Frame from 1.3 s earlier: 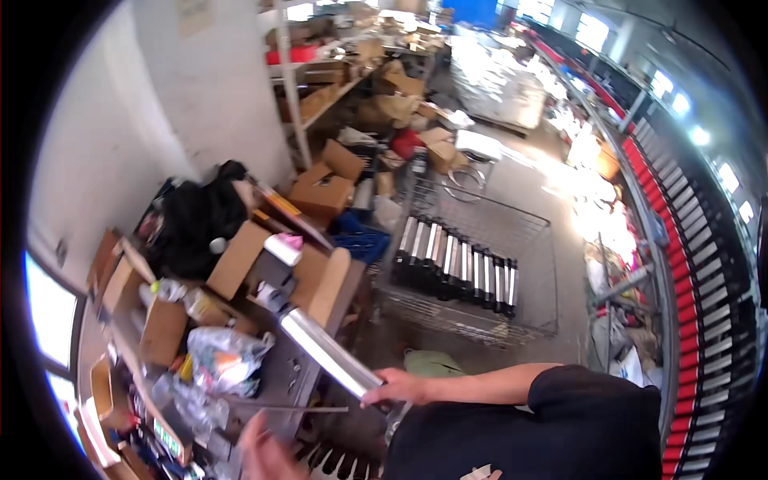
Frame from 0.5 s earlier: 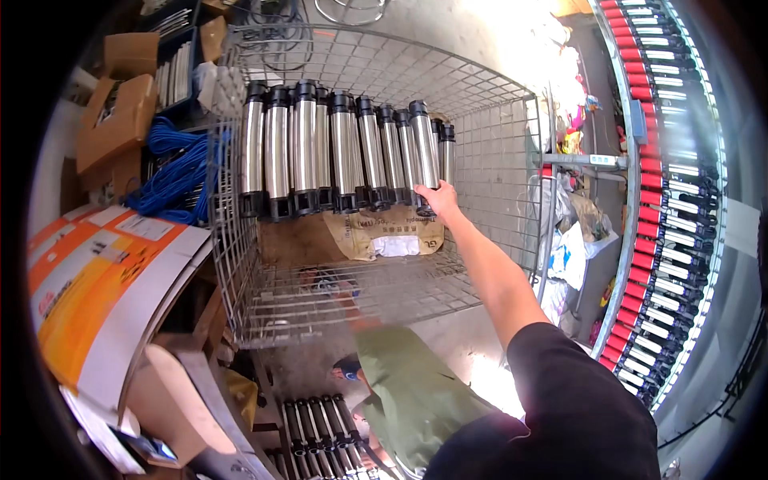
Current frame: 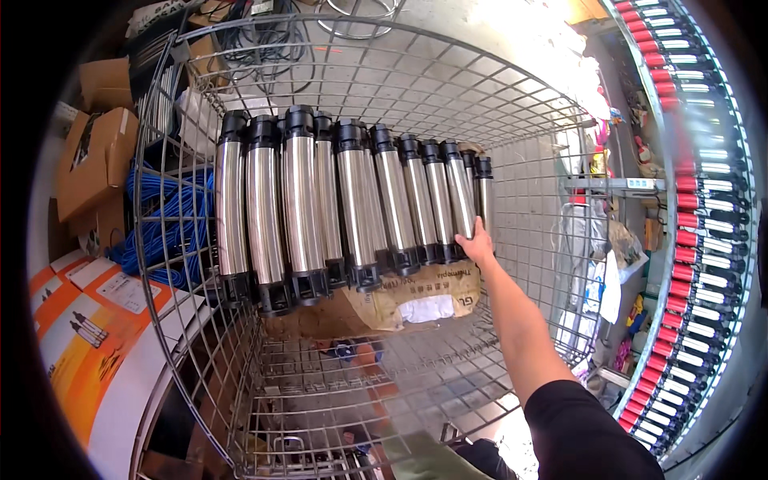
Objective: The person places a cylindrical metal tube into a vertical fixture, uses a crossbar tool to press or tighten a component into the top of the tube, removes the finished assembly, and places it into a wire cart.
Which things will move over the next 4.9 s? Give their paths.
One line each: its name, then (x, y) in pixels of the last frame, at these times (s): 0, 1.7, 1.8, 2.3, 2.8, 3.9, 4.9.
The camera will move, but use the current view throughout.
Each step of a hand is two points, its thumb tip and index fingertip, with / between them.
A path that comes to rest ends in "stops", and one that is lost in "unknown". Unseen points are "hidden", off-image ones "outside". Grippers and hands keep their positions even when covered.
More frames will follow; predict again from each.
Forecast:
right hand: (458, 233)/(481, 215) outside outside outside outside unknown

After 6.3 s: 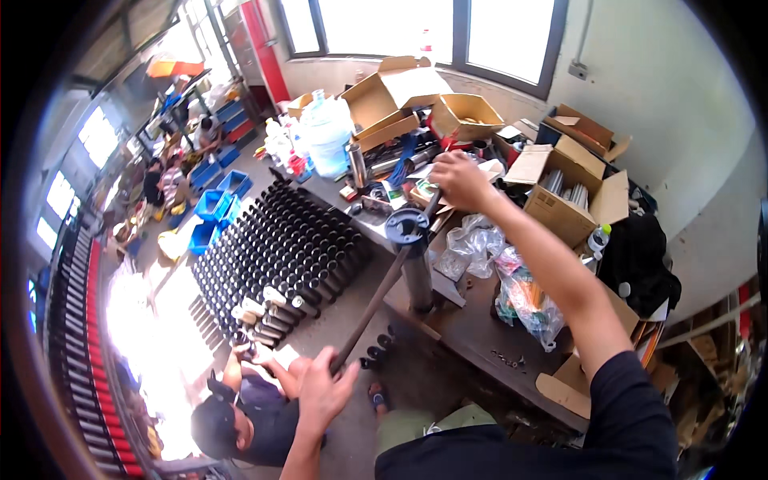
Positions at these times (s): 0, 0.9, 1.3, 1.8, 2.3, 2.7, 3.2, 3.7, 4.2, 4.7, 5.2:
steel tube with black end caps: (415, 269) (415, 269) (415, 269) (415, 269) (405, 281) (397, 340) (388, 346) (390, 326) (393, 325) (396, 328) (387, 315)
long dark metal rod: (386, 282) (415, 256) (440, 260) (428, 363) (587, 398) (505, 361) (468, 343) stops
left hand: (357, 367)/(340, 362) (364, 214)/(354, 216) (384, 195)/(377, 195) (372, 235)/(370, 215) (387, 304)/(390, 264) (380, 317)/(402, 341) (369, 323)/(417, 342) (366, 307)/(418, 322) (353, 303)/(404, 315) (372, 305)/(419, 326) (337, 311)/(390, 303)
right hand: (441, 191)/(435, 183) (551, 283)/(561, 278) (532, 330)/(547, 326) (474, 364)/(476, 364) (585, 426)/(586, 434) (483, 408)/(484, 416) (465, 373)/(463, 376) (486, 392)/(484, 396) (484, 410)/(482, 414) (489, 426)/(487, 431) (482, 419)/(481, 423)

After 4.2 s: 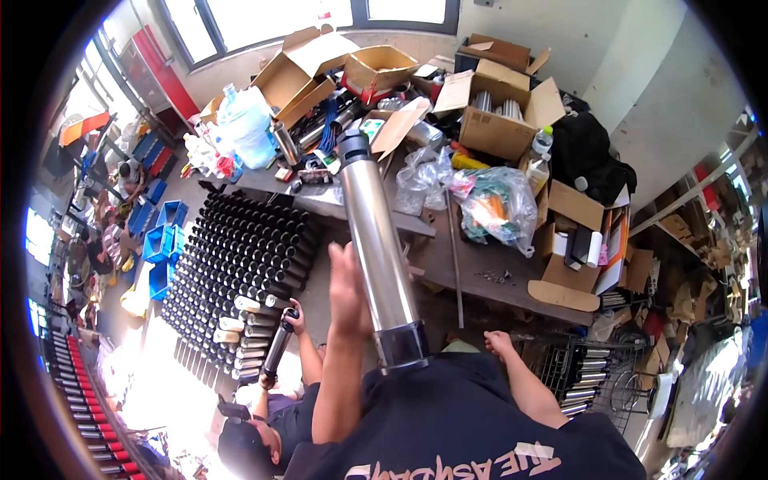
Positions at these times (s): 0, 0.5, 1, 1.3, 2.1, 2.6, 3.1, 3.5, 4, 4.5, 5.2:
steel tube with black end caps: (378, 250) (379, 258) (368, 241) (373, 250) (360, 238) (368, 234) (364, 237) (427, 256) (571, 429) (566, 437) (532, 453)
left hand: (330, 245)/(384, 240) (347, 247)/(400, 251) (317, 256)/(366, 234) (343, 249)/(393, 239) (336, 240)/(384, 235) (342, 240)/(392, 237) (344, 240)/(391, 217) (395, 263)/(428, 273) (538, 398)/(537, 393) (550, 386)/(553, 378) (552, 369)/(550, 365)
right hand: (485, 332)/(485, 337) (496, 346)/(496, 352) (487, 341)/(487, 346) (493, 342)/(493, 346) (485, 336)/(485, 342) (488, 343)/(489, 349) (484, 340)/(484, 346) (485, 350)/(484, 350) (541, 433)/(538, 429) (549, 434)/(544, 444) (508, 458)/(505, 453)

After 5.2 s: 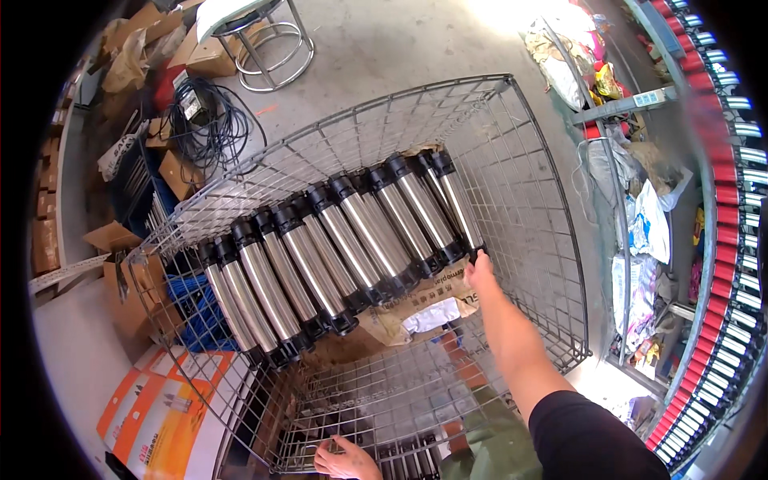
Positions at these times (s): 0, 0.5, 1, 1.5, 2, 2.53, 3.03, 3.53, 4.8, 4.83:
steel tube with black end caps: (458, 206) (450, 202) (449, 207) (442, 195) hidden hidden hidden hidden hidden hidden
left hand: (332, 438)/(330, 446) (334, 441)/(334, 447) (337, 441)/(335, 445) (341, 437)/(337, 439) (381, 477)/(368, 477) (438, 458)/(446, 456) outside outside outside outside
right hand: (480, 248)/(473, 255) (461, 248)/(476, 235) (409, 240)/(425, 215) (434, 195)/(440, 183) (342, 457)/(339, 451) outside outside outside outside outside

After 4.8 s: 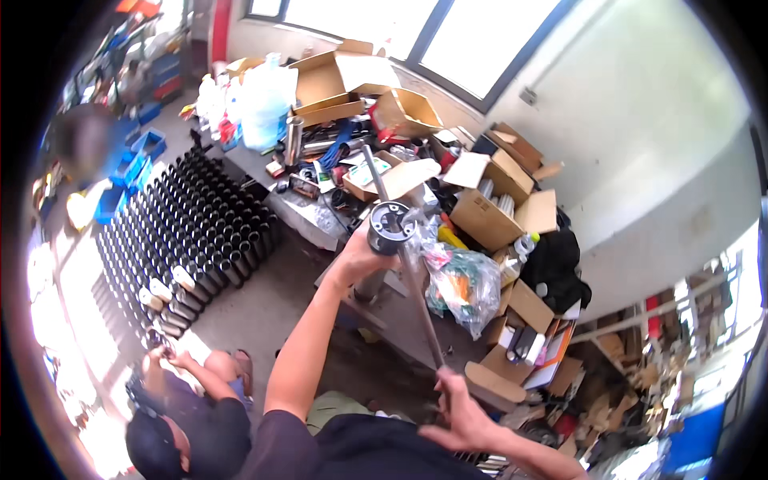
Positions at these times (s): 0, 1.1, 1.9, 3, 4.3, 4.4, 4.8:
steel tube with black end caps: (377, 256) (377, 258) (377, 258) (377, 258) (437, 301) (431, 304) (425, 308)
long dark metal rod: (407, 266) (426, 176) (409, 240) (421, 255) (413, 318) (412, 322) (407, 324)
left hand: (407, 264)/(400, 231) (443, 266)/(440, 293) (331, 177)/(317, 174) (380, 218)/(382, 224) (406, 275)/(439, 303) (399, 275)/(433, 304) (391, 285)/(432, 309)
right hand: (443, 396)/(457, 363) (375, 116)/(370, 115) (503, 274)/(501, 279) (503, 324)/(499, 343) (402, 358)/(399, 367) (397, 359)/(394, 367) (388, 361)/(387, 366)

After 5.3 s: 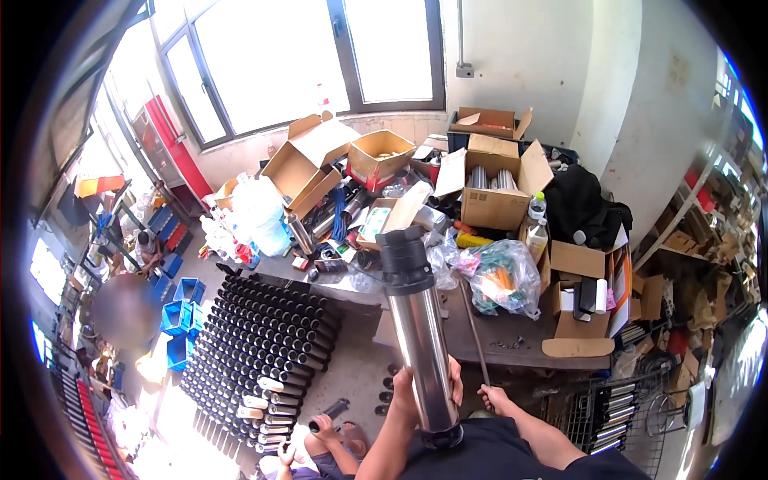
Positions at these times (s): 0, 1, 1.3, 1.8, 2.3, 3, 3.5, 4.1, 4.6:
steel tube with black end caps: (420, 340) (424, 349) (388, 361) (377, 330) (430, 308) (399, 335) (409, 344) (414, 344) (411, 353)
long dark metal rod: (475, 336) (488, 349) (485, 343) (472, 358) (501, 360) (494, 340) (495, 354) (494, 354) (492, 337)
left hand: (397, 370)/(453, 376) (437, 374)/(411, 332) (375, 364)/(403, 362) (362, 379)/(399, 366) (408, 363)/(420, 324) (375, 326)/(416, 326) (383, 331)/(425, 333) (391, 332)/(431, 335) (394, 345)/(420, 345)
right hand: (482, 385)/(480, 394) (500, 394)/(505, 406) (504, 405)/(512, 419) (497, 414)/(506, 427) (508, 394)/(514, 408) (511, 390)/(518, 407) (512, 397)/(519, 413) (512, 399)/(519, 413) (528, 396)/(537, 407)

